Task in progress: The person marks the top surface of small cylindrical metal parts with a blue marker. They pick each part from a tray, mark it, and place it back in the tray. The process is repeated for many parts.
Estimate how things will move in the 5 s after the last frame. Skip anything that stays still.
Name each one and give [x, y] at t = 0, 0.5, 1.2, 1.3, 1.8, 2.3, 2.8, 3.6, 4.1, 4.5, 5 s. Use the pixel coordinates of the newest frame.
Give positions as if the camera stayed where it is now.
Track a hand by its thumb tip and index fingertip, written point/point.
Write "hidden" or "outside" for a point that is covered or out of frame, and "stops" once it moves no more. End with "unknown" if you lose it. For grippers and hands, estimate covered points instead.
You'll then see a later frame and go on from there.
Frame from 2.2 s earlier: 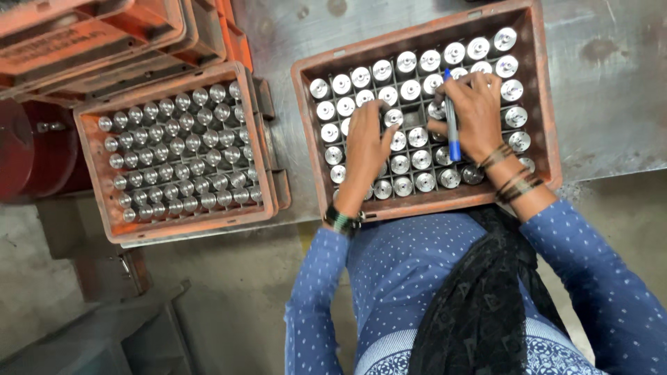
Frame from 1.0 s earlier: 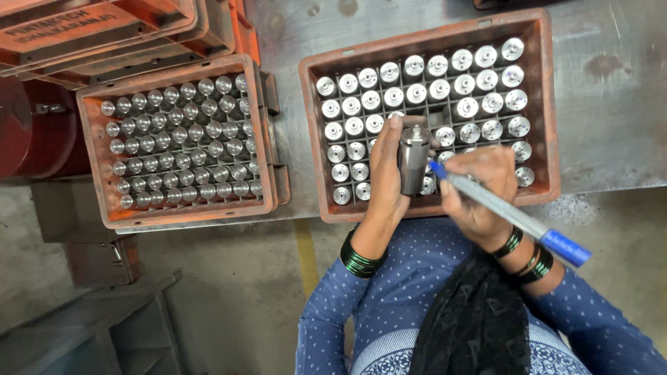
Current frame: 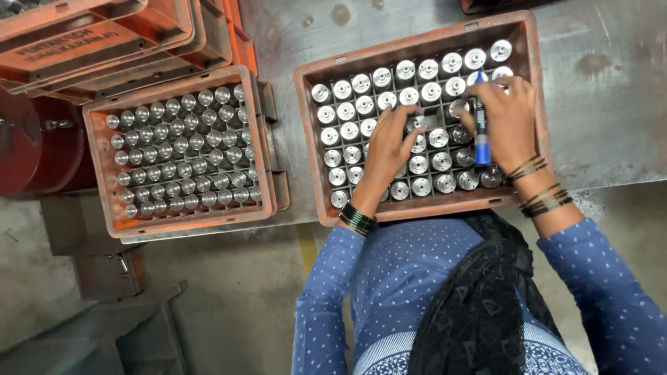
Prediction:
blue permanent marker: [480, 120] [478, 175] [502, 214] [517, 208] [520, 208] [531, 104] [514, 154] [545, 180] [538, 184] [529, 191] [546, 169]
cylindrical metal part: [416, 123] [403, 108] stops
cylindrical metal part: [460, 108] [432, 134] [421, 161] [422, 161] [429, 160] [443, 118] [440, 115] [435, 111] stops
cylindrical metal part: [483, 102] [483, 102] [483, 102] [483, 102] [483, 102] [491, 100] [450, 126] [421, 155] [423, 161] [426, 159] [430, 142]
left hand: [424, 124]/[416, 106] [399, 109]/[424, 112] [416, 127]/[423, 128] [412, 126]/[427, 130] [425, 119]/[437, 124] [463, 118]/[460, 98] [433, 100]/[443, 106] [401, 114]/[422, 110] [424, 120]/[423, 117] [418, 105]/[438, 111] [438, 85]/[447, 92]
right hand: [452, 112]/[467, 93] [443, 174]/[456, 148] [442, 183]/[456, 173] [454, 176]/[467, 165] [463, 177]/[477, 165] [500, 88]/[518, 75] [478, 157]/[491, 127] [471, 163]/[483, 146] [458, 158]/[473, 144] [460, 159]/[474, 147] [482, 144]/[496, 128]

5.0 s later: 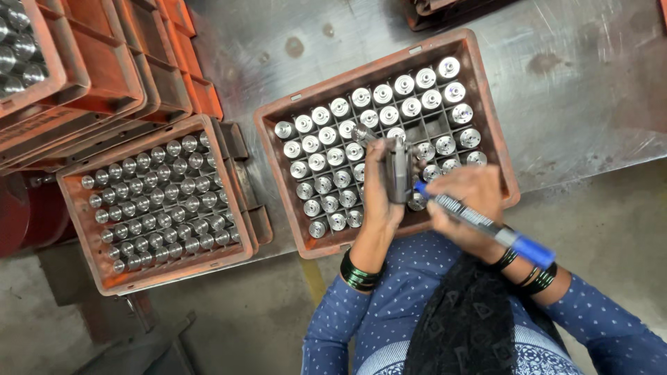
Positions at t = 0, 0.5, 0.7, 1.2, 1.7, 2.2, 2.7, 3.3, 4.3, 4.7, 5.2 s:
blue permanent marker: [484, 224] [509, 112] [504, 110] [546, 174] [494, 242] [502, 252] [526, 224] [494, 124] [536, 220] [552, 227] [528, 236]
cylindrical metal part: [397, 172] [442, 124] [440, 120] [430, 124] [421, 128] stops
cylindrical metal part: [462, 114] [462, 114] [471, 108] [445, 138] [402, 192] [414, 190] [424, 178] [457, 118] [441, 120] stops
cylindrical metal part: [469, 139] [469, 139] [469, 139] [469, 139] [469, 139] [469, 139] [469, 139] hidden [425, 164] [421, 178] [414, 189]
left hand: [383, 143]/[394, 144] [463, 129]/[453, 105] [463, 126]/[455, 104] [422, 133]/[448, 130] [378, 173]/[398, 171] [391, 168]/[415, 169] [416, 144]/[421, 141] [390, 139]/[389, 122] [411, 137]/[444, 136] [419, 144]/[440, 148] [406, 153]/[437, 159]
right hand: [426, 201]/[435, 189] [487, 108]/[492, 89] [496, 101]/[489, 85] [482, 187]/[516, 151] [426, 217]/[437, 207] [436, 224]/[447, 219] [470, 197]/[486, 184] [460, 120]/[479, 104] [479, 213]/[508, 178] [474, 200]/[489, 187] [458, 204]/[478, 199]

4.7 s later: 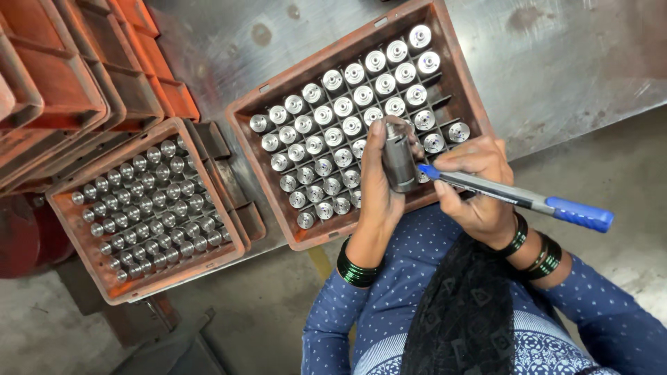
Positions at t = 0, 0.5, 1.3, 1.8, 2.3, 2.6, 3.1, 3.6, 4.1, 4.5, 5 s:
blue permanent marker: [515, 196] [491, 208] [487, 139] [466, 106] [524, 142] [469, 190] [461, 193] [441, 202] [451, 209] [470, 123] [462, 126]
cylindrical metal part: [398, 157] [392, 169] [417, 137] [441, 87] [435, 82] stops
cylindrical metal part: [423, 120] [423, 120] [425, 119] [425, 119] [372, 161] [372, 166] [368, 169] [365, 170] [375, 165] [446, 103] [443, 110]
left hand: [375, 124]/[401, 124] [364, 134]/[399, 137] [410, 103]/[405, 91] [436, 124]/[449, 94] [355, 128]/[371, 126] [339, 141]/[366, 140] [334, 140]/[362, 139] [322, 138]/[355, 135] [346, 128]/[356, 117] [401, 137]/[402, 108] [403, 148]/[385, 126]
right hand: [436, 176]/[447, 161] [421, 182]/[437, 175] [436, 135]/[449, 113] [445, 96]/[457, 79] [471, 113]/[468, 107] [417, 173]/[432, 150] [391, 174]/[403, 161] [383, 181]/[389, 165] [396, 184]/[403, 171] [436, 120]/[464, 97] [447, 127]/[461, 101]

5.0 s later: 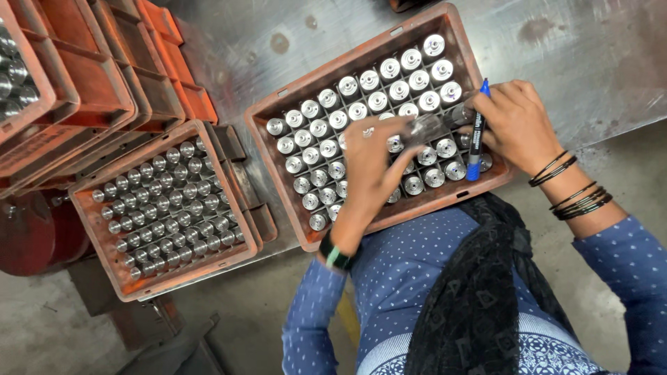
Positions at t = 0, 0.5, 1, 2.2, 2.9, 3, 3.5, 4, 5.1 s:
blue permanent marker: [478, 130] [462, 132] [486, 178] [474, 200] [462, 141] [454, 140] [502, 156] [487, 223] [485, 234]
cylindrical metal part: [422, 129] [398, 172] [378, 171] [390, 176] [440, 122] stops
cylindrical metal part: [397, 140] [397, 140] [397, 140] [397, 140] [397, 142] [398, 142] [359, 180] [381, 185] [388, 181]
left hand: [422, 148]/[406, 126] [374, 151]/[395, 141] [342, 149]/[379, 136] [356, 144]/[387, 141] [386, 153]/[401, 130] [388, 149]/[405, 128] [335, 163]/[363, 137] [357, 164]/[371, 161] [355, 153]/[380, 154]
right hand: [464, 131]/[478, 106] [449, 127]/[452, 102] [430, 159]/[443, 138] [415, 181]/[421, 172] [434, 130]/[451, 113] [434, 131]/[445, 115] [458, 134]/[470, 108] [413, 208]/[420, 194] [417, 213]/[423, 202]

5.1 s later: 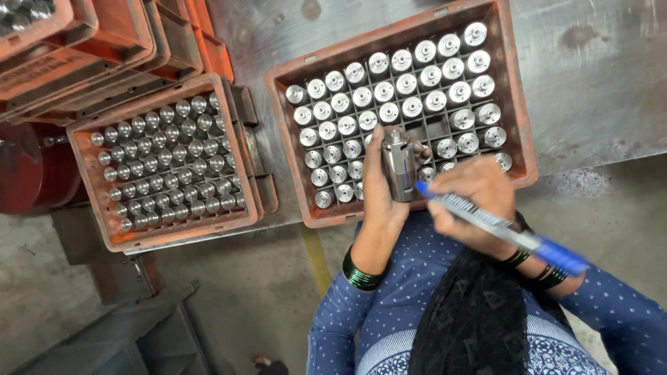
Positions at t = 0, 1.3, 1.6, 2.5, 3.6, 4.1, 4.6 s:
blue permanent marker: [500, 227] [536, 189] [522, 162] hidden [510, 204] [489, 202] [572, 139]
cylindrical metal part: [400, 167] [420, 176] [462, 156] hidden hidden hidden hidden
cylindrical metal part: hidden [394, 138] [394, 138] [397, 130] [412, 166] [409, 150] [429, 121]
left hand: [375, 130]/[400, 135] [401, 157]/[411, 137] [450, 147]/[439, 123] [391, 135]/[377, 117] [395, 133]/[410, 133] [394, 116]/[406, 121] [443, 118]/[428, 98]
right hand: [432, 198]/[442, 186] [490, 174]/[500, 152] [472, 156]/[508, 133] outside [439, 179]/[452, 171] [443, 175]/[452, 163] [507, 130]/[526, 120]

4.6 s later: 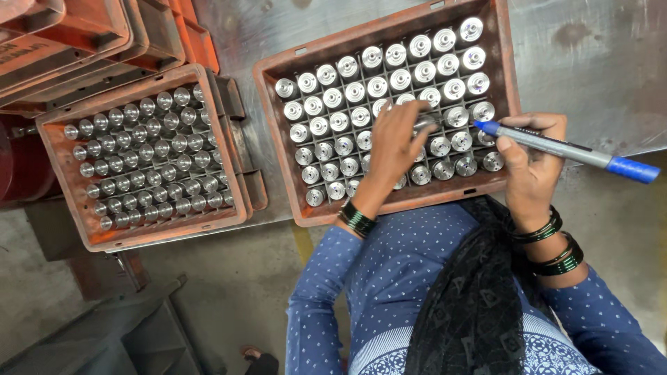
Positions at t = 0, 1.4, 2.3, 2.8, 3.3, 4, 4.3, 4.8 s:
blue permanent marker: [565, 150] [491, 211] [481, 214] [537, 164] [510, 153] [486, 193] [462, 204] [467, 208]
cylindrical metal part: [366, 140] [391, 165] [401, 166] [416, 137] [408, 127] stops
cylindrical metal part: [344, 146] [344, 146] [344, 146] [344, 146] [347, 141] [372, 159] [379, 164] [381, 158]
left hand: [437, 124]/[423, 104] [374, 137]/[392, 135] [374, 133]/[398, 133] [424, 139]/[414, 119] [360, 139]/[343, 118] [347, 126]/[381, 128] [359, 132]/[377, 131] [358, 125]/[381, 126]
right hand: [502, 139]/[521, 129] [428, 187]/[438, 175] [429, 189]/[436, 179] [470, 152]/[484, 138] [450, 151]/[461, 138] [420, 179]/[431, 165] [403, 179]/[409, 167] [412, 179]/[418, 170]

